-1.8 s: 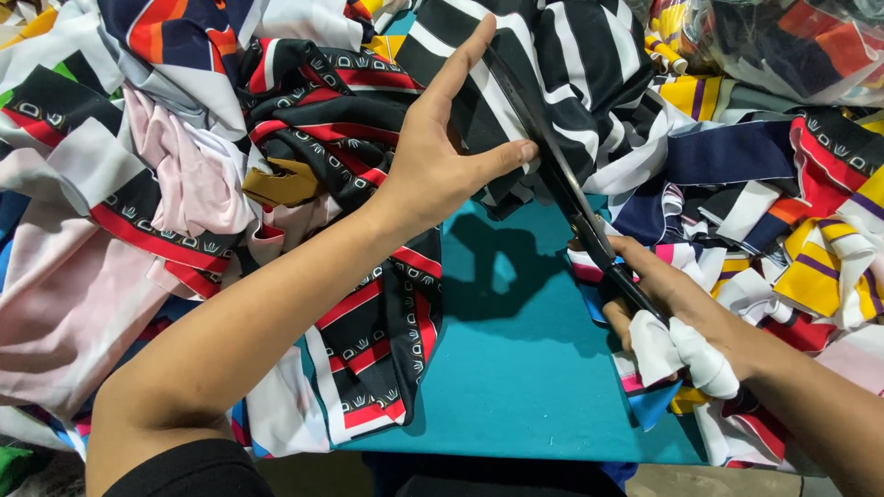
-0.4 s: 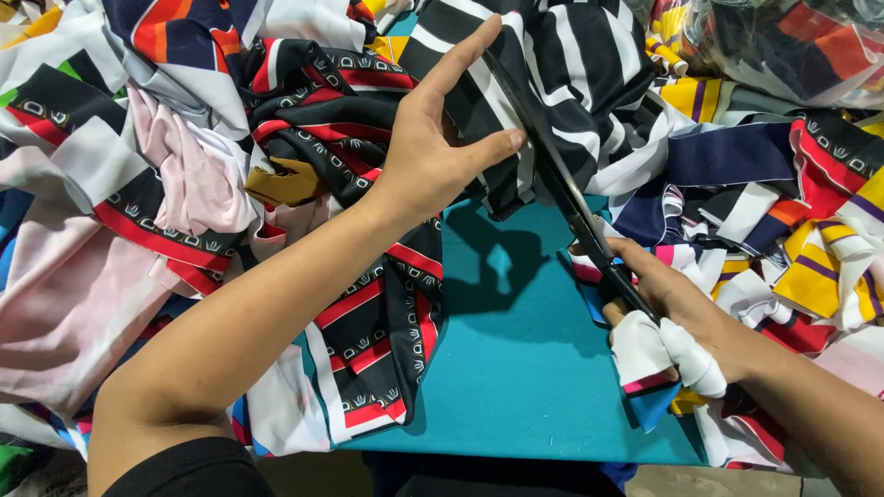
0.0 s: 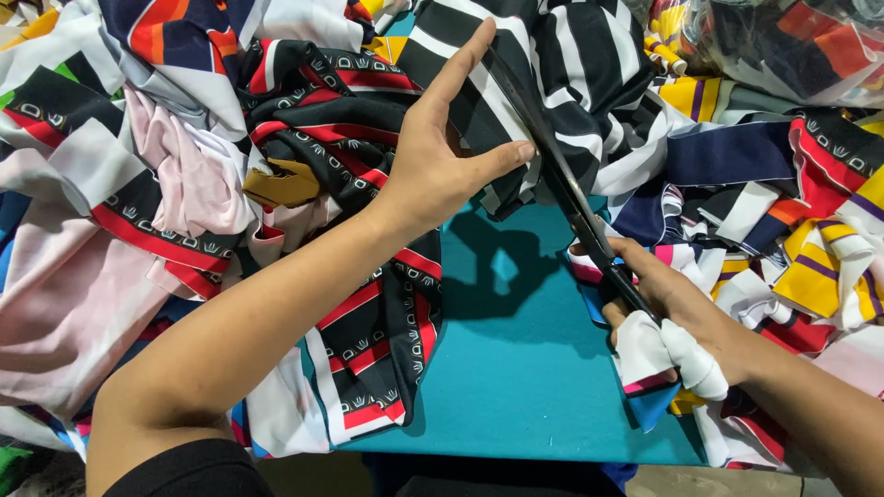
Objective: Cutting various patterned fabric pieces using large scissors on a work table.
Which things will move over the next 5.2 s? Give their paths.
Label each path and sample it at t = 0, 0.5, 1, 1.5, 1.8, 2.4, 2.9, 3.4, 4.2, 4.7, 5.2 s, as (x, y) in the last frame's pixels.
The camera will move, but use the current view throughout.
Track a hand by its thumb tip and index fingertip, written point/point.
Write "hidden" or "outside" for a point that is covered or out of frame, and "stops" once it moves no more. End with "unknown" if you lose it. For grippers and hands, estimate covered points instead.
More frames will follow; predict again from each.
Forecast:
left hand: (526, 146)/(486, 27) (500, 114)/(486, 35) (525, 149)/(486, 30) (509, 122)/(487, 32) (523, 144)/(486, 29) (500, 111)/(486, 31) (525, 149)/(486, 26) (522, 147)/(486, 29) (513, 139)/(481, 16) (525, 154)/(490, 30) (504, 130)/(479, 23)
right hand: (620, 334)/(600, 245) (615, 328)/(607, 239) (622, 330)/(603, 239) (614, 324)/(600, 238) (603, 313)/(578, 254) (620, 327)/(600, 243) (605, 324)/(578, 255) (624, 337)/(599, 242) (619, 341)/(587, 230) (610, 300)/(590, 226) (608, 320)/(592, 233)

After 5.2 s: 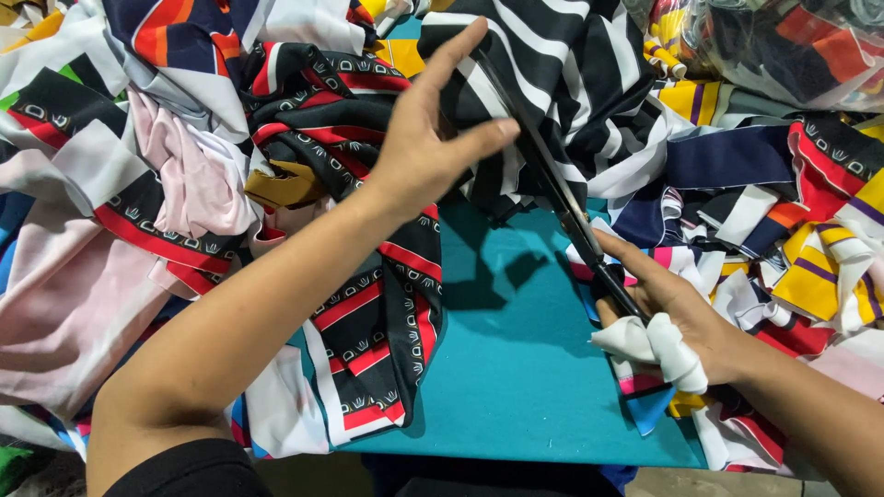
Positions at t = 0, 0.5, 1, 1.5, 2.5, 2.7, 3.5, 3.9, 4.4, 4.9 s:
left hand: (503, 132)/(479, 26) (505, 135)/(486, 29) (516, 152)/(488, 28) (490, 118)/(473, 25) (513, 143)/(485, 23) (514, 146)/(486, 23) (513, 144)/(486, 17) (517, 147)/(485, 16) (453, 62)/(472, 35) (478, 97)/(483, 27)
right hand: (607, 321)/(591, 234) (618, 336)/(594, 225) (608, 325)/(594, 231) (612, 328)/(595, 236) (629, 333)/(599, 239) (621, 332)/(597, 236) (613, 327)/(596, 237) (620, 333)/(594, 236) (607, 329)/(591, 238) (609, 319)/(595, 236)

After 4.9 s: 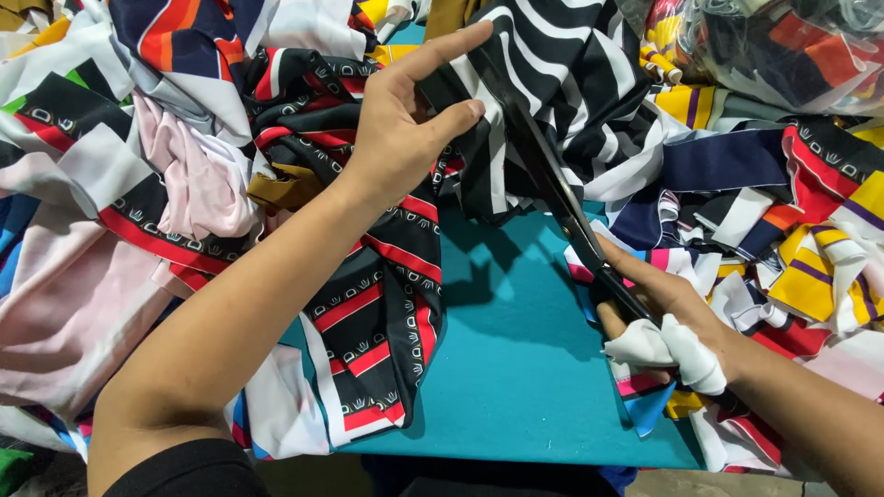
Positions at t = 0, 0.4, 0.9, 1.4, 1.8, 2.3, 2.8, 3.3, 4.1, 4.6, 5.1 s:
left hand: (478, 102)/(482, 33) (494, 116)/(488, 38) (502, 125)/(487, 34) (517, 153)/(490, 25) (517, 155)/(484, 24) (516, 158)/(486, 30) (480, 89)/(485, 34) (472, 87)/(481, 35) (506, 134)/(484, 14) (519, 155)/(476, 11) (518, 159)/(476, 11)

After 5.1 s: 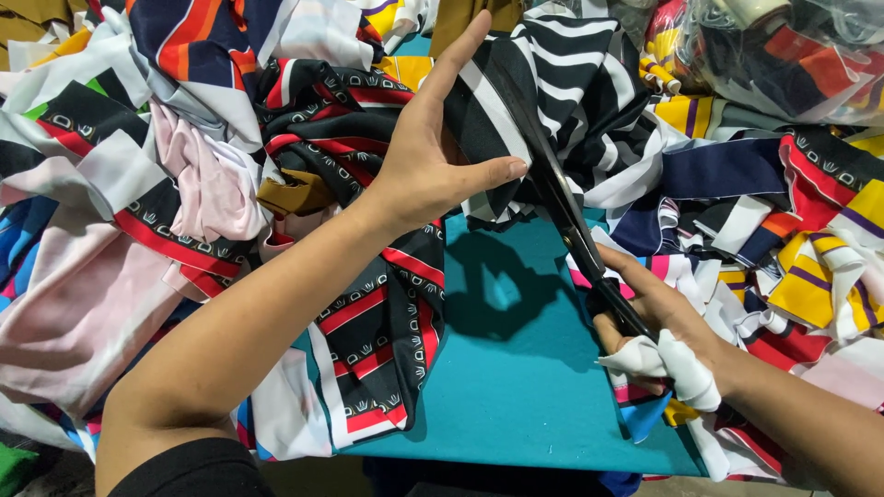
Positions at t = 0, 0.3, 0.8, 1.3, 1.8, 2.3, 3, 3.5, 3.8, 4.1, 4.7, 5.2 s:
left hand: (519, 167)/(479, 26) (520, 168)/(480, 29) (480, 96)/(479, 28) (510, 145)/(496, 38) (509, 153)/(497, 42) (457, 75)/(475, 38) (506, 137)/(496, 40) (517, 152)/(494, 38) (507, 136)/(496, 43) (499, 126)/(496, 50) (512, 153)/(500, 42) (497, 116)/(502, 54)
right hand: (608, 333)/(587, 244) (617, 328)/(587, 245) (602, 349)/(582, 247) (599, 329)/(581, 248) (603, 358)/(580, 248) (600, 334)/(586, 245) (600, 325)/(584, 248) (607, 335)/(587, 244) (602, 351)/(582, 248) (602, 354)/(581, 246) (598, 333)/(578, 248) (600, 348)/(582, 249)

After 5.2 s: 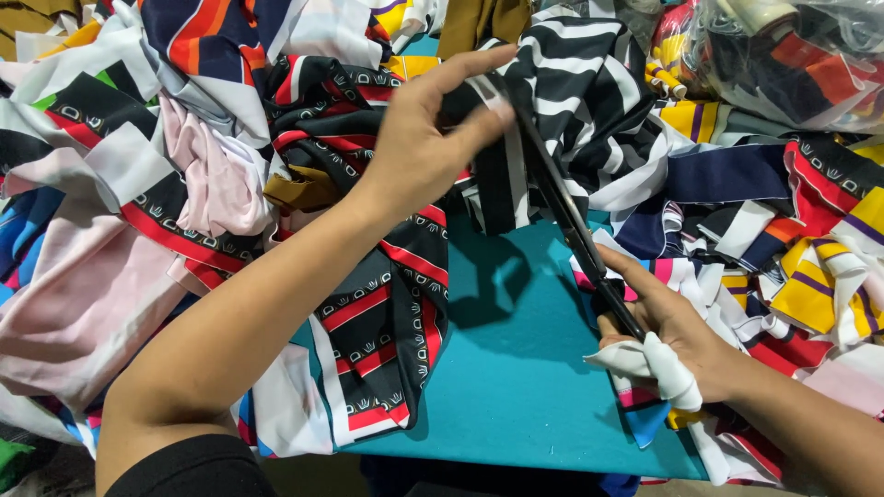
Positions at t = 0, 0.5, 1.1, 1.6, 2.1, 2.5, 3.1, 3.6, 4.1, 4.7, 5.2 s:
left hand: (506, 116)/(513, 55) (506, 128)/(510, 56) (523, 160)/(508, 38) (519, 154)/(510, 40) (522, 151)/(512, 40) (527, 163)/(515, 41) (504, 109)/(508, 57) (518, 158)/(516, 43) (521, 171)/(513, 41) (522, 175)/(503, 33) (490, 103)/(496, 88)
right hand: (604, 349)/(587, 250) (606, 351)/(586, 247) (603, 331)/(584, 249) (603, 360)/(588, 251) (604, 332)/(586, 248) (610, 350)/(584, 252) (604, 326)/(587, 247) (604, 338)/(588, 251) (604, 339)/(587, 252) (607, 349)/(589, 253) (606, 340)/(587, 250)

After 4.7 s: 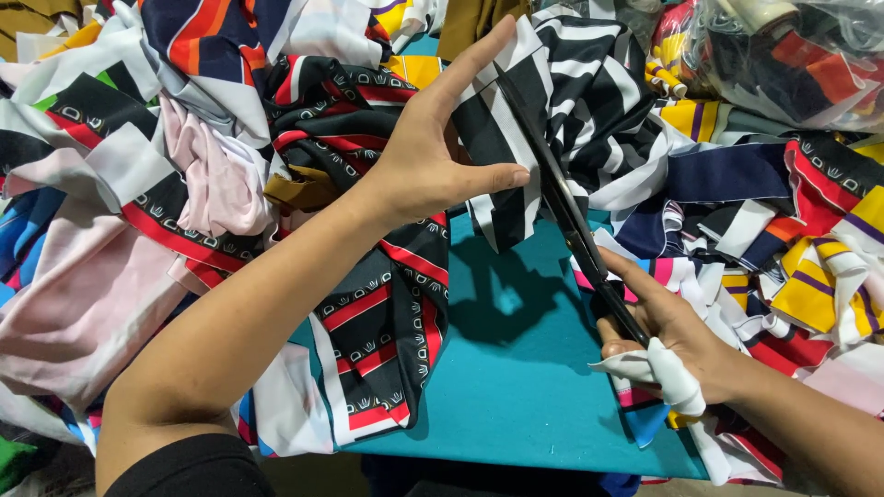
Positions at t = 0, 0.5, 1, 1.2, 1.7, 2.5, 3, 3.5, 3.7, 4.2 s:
left hand: (524, 174)/(505, 31) (491, 101)/(497, 87) (494, 115)/(500, 83) (488, 111)/(501, 81) (512, 131)/(523, 97) (499, 136)/(481, 158) (500, 140)/(507, 132) (511, 147)/(481, 168) (510, 147)/(479, 167) (519, 152)/(512, 156)
right hand: (608, 347)/(590, 252) (608, 339)/(588, 249) (603, 330)/(588, 248) (603, 331)/(587, 249) (613, 334)/(587, 256) (611, 329)/(586, 255) (615, 292)/(573, 263) (606, 334)/(579, 266) (608, 340)/(577, 268) (606, 360)/(576, 264)

